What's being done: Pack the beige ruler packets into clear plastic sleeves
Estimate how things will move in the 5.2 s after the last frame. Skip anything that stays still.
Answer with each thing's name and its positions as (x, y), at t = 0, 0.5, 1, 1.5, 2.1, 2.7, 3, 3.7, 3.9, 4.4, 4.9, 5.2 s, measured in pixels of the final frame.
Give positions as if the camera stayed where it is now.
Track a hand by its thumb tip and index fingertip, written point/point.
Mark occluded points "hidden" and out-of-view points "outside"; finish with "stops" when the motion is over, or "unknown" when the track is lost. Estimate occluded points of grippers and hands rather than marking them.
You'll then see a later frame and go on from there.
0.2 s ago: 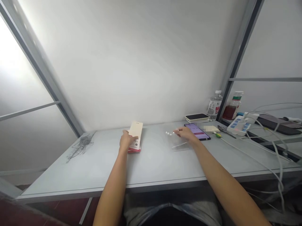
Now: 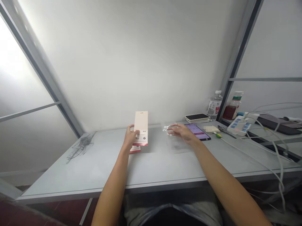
beige ruler packet: (141, 128) (167, 128) (153, 125) (154, 127) (153, 127) (151, 126) (146, 124) (153, 126) (156, 130) (154, 141) (153, 143) (154, 145)
clear plastic sleeve: (174, 135) (163, 136) (165, 138) (162, 142) (166, 142) (163, 143) (162, 141) (163, 136) (166, 134) (165, 140) (163, 139) (165, 141)
left hand: (140, 131)/(135, 126) (159, 134)/(160, 137) (150, 129)/(151, 131) (150, 130)/(152, 131) (150, 130)/(151, 132) (148, 129)/(148, 132) (144, 128)/(144, 132) (151, 131)/(150, 136) (153, 133)/(152, 137) (150, 130)/(152, 132) (149, 131)/(150, 133) (152, 134)/(150, 130)
right hand: (172, 129)/(172, 128) (161, 134)/(162, 135) (160, 135)/(157, 132) (160, 140)/(156, 135) (159, 140)/(158, 137) (157, 142)/(158, 143) (157, 140)/(156, 141) (159, 133)/(159, 135) (161, 131)/(162, 132) (159, 137)/(157, 131) stops

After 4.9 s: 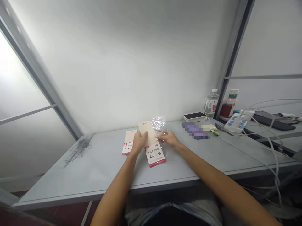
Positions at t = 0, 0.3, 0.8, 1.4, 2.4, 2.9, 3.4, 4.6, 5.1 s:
beige ruler packet: (152, 143) (153, 145) (153, 146) (153, 147) (155, 149) (155, 150) hidden (159, 138) (161, 138)
clear plastic sleeve: (161, 139) (163, 141) (163, 142) (163, 141) (167, 148) (167, 145) (165, 146) (160, 137) (161, 137)
left hand: (148, 132)/(148, 133) (150, 134)/(148, 130) stops
right hand: (156, 137)/(155, 131) (156, 138)/(154, 132) (156, 139)/(154, 131) (156, 138)/(155, 129) (156, 139)/(154, 137) (157, 138)/(155, 133) (157, 140)/(153, 134) (158, 136)/(158, 134) (156, 137)/(158, 135)

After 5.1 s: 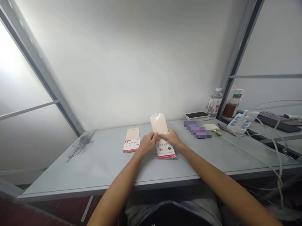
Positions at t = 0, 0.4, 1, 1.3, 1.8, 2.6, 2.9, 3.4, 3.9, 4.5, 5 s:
beige ruler packet: (163, 136) (163, 136) (163, 137) (156, 138) (155, 144) (158, 151) stops
beige ruler packet: (132, 139) (132, 139) (132, 139) (132, 139) (132, 139) (134, 138) (133, 136) (132, 126) (162, 127) (156, 126) (153, 127)
clear plastic sleeve: (163, 136) (163, 136) (162, 137) (156, 138) (155, 144) (158, 151) stops
clear plastic sleeve: hidden hidden hidden hidden (172, 136) (172, 136) (174, 137) (172, 131) (161, 138) (163, 130) (165, 129)
left hand: (157, 134)/(157, 141) (159, 133)/(157, 137) (159, 134)/(158, 139) (153, 135)/(151, 141) (148, 137)/(144, 141) (138, 142)/(130, 140) (136, 141)/(126, 137) (137, 130)/(130, 130) (162, 138)/(161, 137) (158, 134)/(157, 135) (154, 132)/(153, 134)
right hand: (158, 135)/(159, 133) (160, 132)/(159, 133) (160, 132)/(159, 133) (161, 131)/(160, 134) (167, 135)/(170, 135) (168, 139)/(177, 133) (170, 136)/(176, 131) (170, 126)/(172, 129) (163, 133)/(163, 134) (166, 126)/(164, 127) (161, 132)/(161, 130)

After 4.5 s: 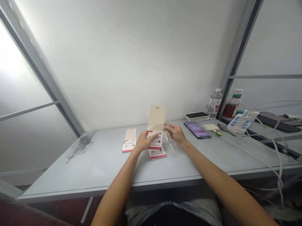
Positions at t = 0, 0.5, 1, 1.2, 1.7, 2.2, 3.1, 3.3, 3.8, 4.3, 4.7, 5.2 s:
beige ruler packet: (156, 126) (152, 127) (153, 129) (149, 126) (153, 127) (146, 125) (155, 129) (156, 132) (155, 133) (158, 133) (160, 135) (160, 133)
clear plastic sleeve: (163, 131) (165, 130) (164, 135) (166, 135) (165, 138) (163, 135) (166, 133) (166, 136) (166, 136) (165, 137) (163, 137) (161, 133)
left hand: (158, 135)/(157, 135) (154, 132)/(153, 135) (155, 132)/(154, 136) (150, 129)/(150, 135) (154, 133)/(152, 138) (148, 128)/(147, 133) (157, 134)/(157, 138) (159, 136)/(157, 141) (156, 136)/(155, 141) (153, 130)/(153, 128) (157, 133)/(154, 139) (154, 133)/(152, 142)
right hand: (166, 127)/(163, 127) (161, 133)/(161, 131) (158, 137)/(157, 135) (158, 135)/(158, 135) (159, 137)/(159, 137) (158, 134)/(158, 135) (161, 129)/(161, 130) (162, 129)/(162, 128) (162, 129)/(163, 127) (163, 128)/(162, 128) (162, 128)/(161, 130) (158, 135)/(158, 133)

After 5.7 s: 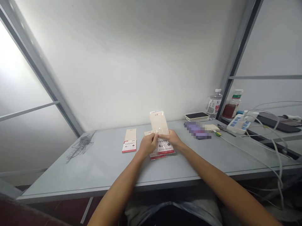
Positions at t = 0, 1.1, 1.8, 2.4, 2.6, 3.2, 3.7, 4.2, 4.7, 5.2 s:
beige ruler packet: (161, 132) (163, 136) (155, 144) (156, 151) stops
beige ruler packet: (130, 141) (130, 141) (130, 141) (130, 141) (132, 139) (134, 138) (153, 131) (158, 130) (162, 136) (142, 120)
clear plastic sleeve: (161, 132) (163, 136) (155, 144) (156, 151) stops
clear plastic sleeve: hidden hidden (173, 136) (173, 136) (173, 136) (172, 136) (164, 127) (159, 133) (163, 135) (166, 134)
left hand: (158, 135)/(156, 143) (157, 133)/(155, 138) (150, 140)/(146, 141) (139, 142)/(134, 140) (138, 145)/(136, 142) (134, 139)/(125, 130) (149, 133)/(151, 132) (152, 133)/(155, 132) (156, 137)/(161, 133) (143, 126)/(138, 121)
right hand: (158, 136)/(158, 133) (159, 135)/(159, 139) (158, 143)/(158, 144) (168, 138)/(172, 135) (168, 138)/(170, 135) (172, 136)/(171, 137) (165, 127)/(165, 128) (158, 134)/(154, 130) (158, 135)/(165, 123) (161, 132)/(164, 128)

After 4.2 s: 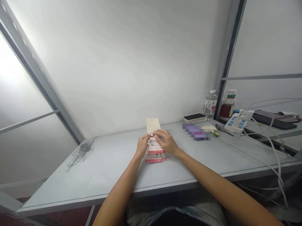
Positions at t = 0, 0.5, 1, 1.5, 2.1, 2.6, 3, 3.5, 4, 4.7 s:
beige ruler packet: (155, 135) (159, 140) (139, 126) (148, 127) (146, 124) (151, 127) (158, 132) (157, 133) (157, 133) (160, 135)
clear plastic sleeve: (158, 136) (162, 139) (165, 137) (165, 137) (165, 136) (165, 136) (168, 134) (169, 134) (169, 134) (164, 137)
left hand: (151, 137)/(154, 136) (156, 141)/(160, 137) (141, 130)/(137, 125) (151, 134)/(149, 134) (148, 133)/(145, 133) (151, 134)/(149, 135) (156, 138)/(155, 139) (156, 138)/(155, 139) (155, 138)/(154, 139) (153, 135)/(157, 138)
right hand: (157, 137)/(153, 134) (157, 138)/(164, 126) (160, 136)/(163, 132) (160, 136)/(162, 131) (160, 133)/(162, 130) (161, 132)/(163, 129) (163, 130)/(165, 128) (164, 129)/(166, 127) (166, 128)/(168, 125) (164, 129)/(163, 130)

